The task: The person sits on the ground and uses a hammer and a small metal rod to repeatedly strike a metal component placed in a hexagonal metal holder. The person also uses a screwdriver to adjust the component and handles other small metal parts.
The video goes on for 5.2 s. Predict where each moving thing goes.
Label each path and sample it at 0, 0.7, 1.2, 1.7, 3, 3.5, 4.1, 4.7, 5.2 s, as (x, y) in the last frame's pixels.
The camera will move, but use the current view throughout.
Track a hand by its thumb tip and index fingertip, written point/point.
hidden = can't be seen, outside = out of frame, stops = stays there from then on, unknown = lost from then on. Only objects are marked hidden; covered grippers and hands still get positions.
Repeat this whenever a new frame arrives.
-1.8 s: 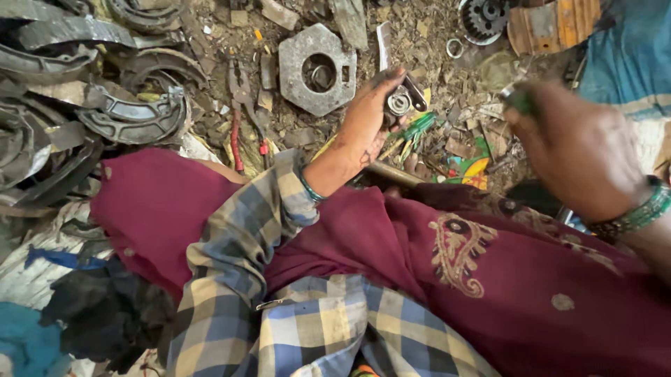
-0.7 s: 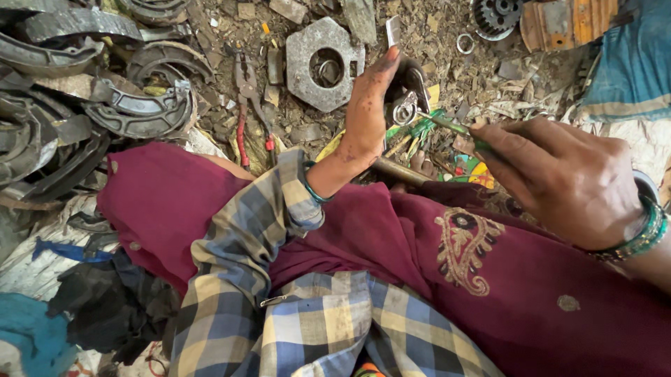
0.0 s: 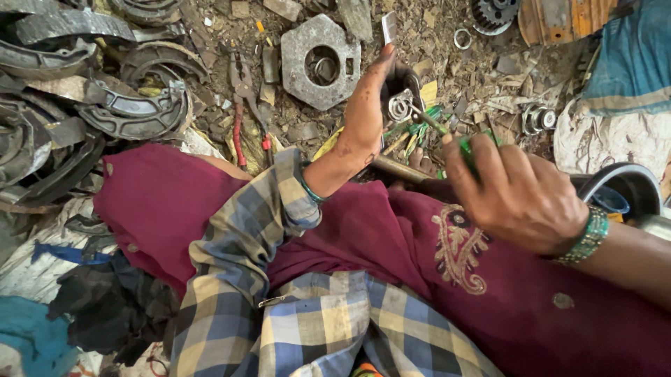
small metal component with round silver end: (402, 104) (398, 102) (402, 111) (407, 107) (404, 90) (404, 89) (406, 92) (403, 88) (411, 103)
green-handled screwdriver: (455, 140) (452, 130) (461, 110) (456, 136) (459, 142) (460, 141) (462, 137) (458, 141) (487, 130)
left hand: (382, 52)/(410, 72) (370, 53)/(409, 61) (372, 60)/(415, 74) (376, 59)/(416, 60) (377, 85)/(377, 49) (369, 69)/(397, 57) (381, 84)/(377, 53) (380, 79)/(377, 46) (360, 54)/(418, 64)
right hand: (470, 156)/(457, 132) (459, 145)/(465, 121) (466, 134)/(454, 134) (464, 158)/(461, 125) (468, 162)/(465, 131) (468, 159)/(465, 130) (471, 153)/(470, 133) (468, 150)/(468, 131) (497, 156)/(498, 118)

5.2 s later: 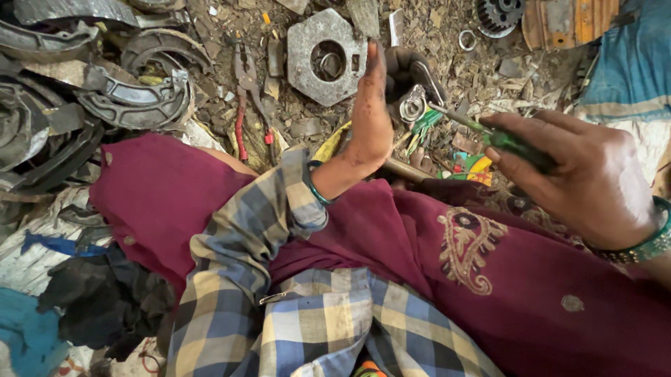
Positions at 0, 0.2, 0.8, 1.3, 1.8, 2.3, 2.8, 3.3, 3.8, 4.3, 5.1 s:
green-handled screwdriver: (489, 132) (488, 133) (483, 131) (485, 132) (484, 136) (470, 132) (458, 134) (462, 118) (463, 130) (456, 141) (463, 137)
left hand: (367, 52)/(423, 64) (365, 52)/(419, 60) (373, 54)/(421, 62) (376, 56)/(418, 59) (380, 58)/(422, 67) (370, 46)/(422, 64) (361, 48)/(414, 63) (370, 55)/(421, 77) (370, 44)/(426, 68) (372, 57)/(420, 66) (393, 59)/(412, 57)
right hand: (498, 158)/(500, 121) (494, 160)/(492, 119) (491, 154)/(480, 127) (487, 163)/(485, 129) (482, 152)/(481, 128) (475, 157)/(476, 129) (465, 143)/(466, 124) (484, 125)/(463, 130) (475, 139)/(468, 126) (477, 139)/(462, 150) (493, 133)/(488, 168)

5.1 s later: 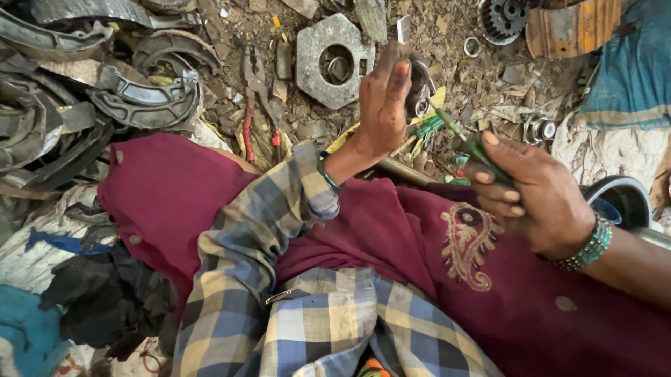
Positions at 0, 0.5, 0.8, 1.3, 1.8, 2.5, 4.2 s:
small metal component with round silver end: (419, 98) (404, 90) (403, 85) (410, 86) (430, 114) (357, 97) (387, 121)
green-handled screwdriver: (468, 143) (476, 155) (455, 153) (460, 144) (529, 99) (439, 133) (463, 140)
left hand: (401, 66)/(418, 64) (361, 43)/(408, 55) (363, 51)/(395, 46) (388, 79)/(384, 41) (397, 69)/(440, 81) (352, 78)/(353, 71) (381, 140)/(378, 96)
right hand: (497, 140)/(492, 174) (496, 166)/(485, 152) (470, 161)/(463, 146) (471, 152)/(465, 145) (549, 114)/(533, 111) (440, 142)/(442, 130) (583, 99)/(595, 80)

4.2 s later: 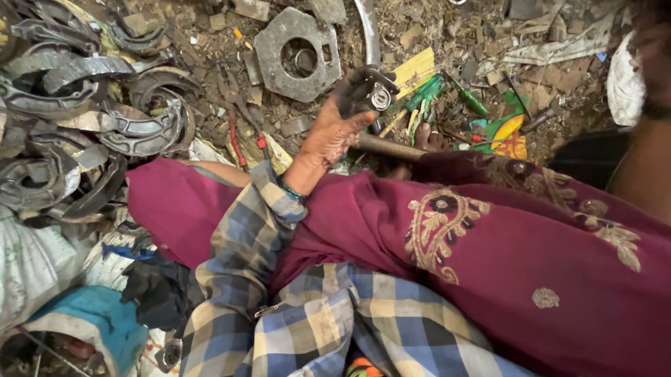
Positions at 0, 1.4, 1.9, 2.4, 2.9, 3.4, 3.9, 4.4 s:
small metal component with round silver end: (379, 95) (400, 109) (403, 108) (404, 109) (413, 107) (405, 99) (397, 105) (395, 109)
round metal housing with studs: hidden (443, 81) (447, 79) (453, 76) (460, 70) (460, 69) (458, 72) (441, 84)
left hand: (371, 117)/(367, 70) (406, 122)/(389, 83) (415, 130)/(393, 78) (414, 130)/(392, 74) (405, 131)/(399, 76) (385, 107)/(402, 74) (372, 100)/(399, 78) (367, 98)/(398, 95)
right hand: (630, 6)/outside (415, 111)/(459, 70) (419, 110)/(462, 73) (424, 109)/(465, 64) (435, 101)/(471, 63) (449, 93)/(469, 68) (449, 96)/(463, 71) (433, 110)/(450, 86)

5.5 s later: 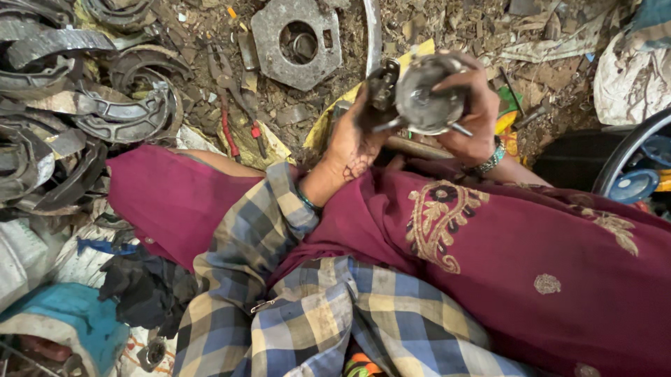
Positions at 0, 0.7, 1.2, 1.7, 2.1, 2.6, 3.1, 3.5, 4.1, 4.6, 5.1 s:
small metal component with round silver end: (383, 86) (370, 115) (354, 93) (373, 83) (401, 107) hidden hidden hidden hidden hidden hidden
round metal housing with studs: (431, 94) (410, 102) (535, 55) (561, 78) (569, 67) stops
left hand: (362, 87)/(389, 75) (364, 91)/(392, 83) (338, 85)/(354, 68) (387, 95)/(370, 55) (392, 134)/(397, 76) (368, 99)/(361, 49) (374, 100)/(377, 55) (292, 6)/outside outside outside outside
right hand: (411, 117)/(436, 82) (412, 121)/(425, 92) (558, 43)/(547, 42) (580, 51)/(574, 44) (406, 117)/(400, 90) unknown

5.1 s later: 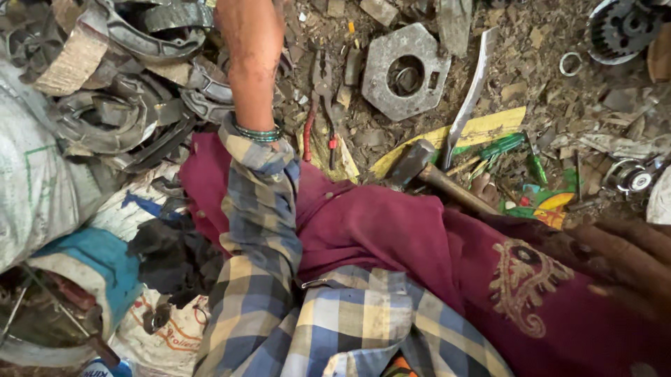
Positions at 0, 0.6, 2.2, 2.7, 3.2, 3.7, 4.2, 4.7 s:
curved metal brake shoe: hidden hidden hidden hidden hidden (474, 137) (428, 82) (423, 83)
left hand: outside (360, 38)/(348, 24) (370, 54)/(360, 35) (371, 54)/(361, 38) (384, 50)/(387, 21) (456, 149)/(479, 108) (422, 105)/(413, 71) (387, 100)/(398, 77)
right hand: (601, 284)/(576, 234) (573, 270)/(550, 205) unknown

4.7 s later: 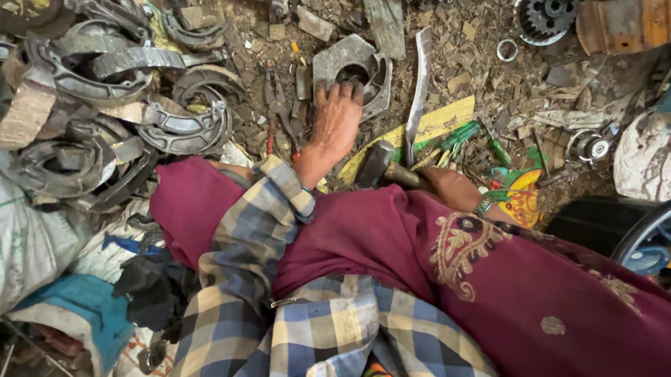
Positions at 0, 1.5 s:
hammer with wooden handle: (401, 175) (459, 91)
left hand: (348, 106)/(355, 83) (357, 120)/(360, 111)
right hand: (415, 190)/(415, 172) (443, 117)/(451, 101)

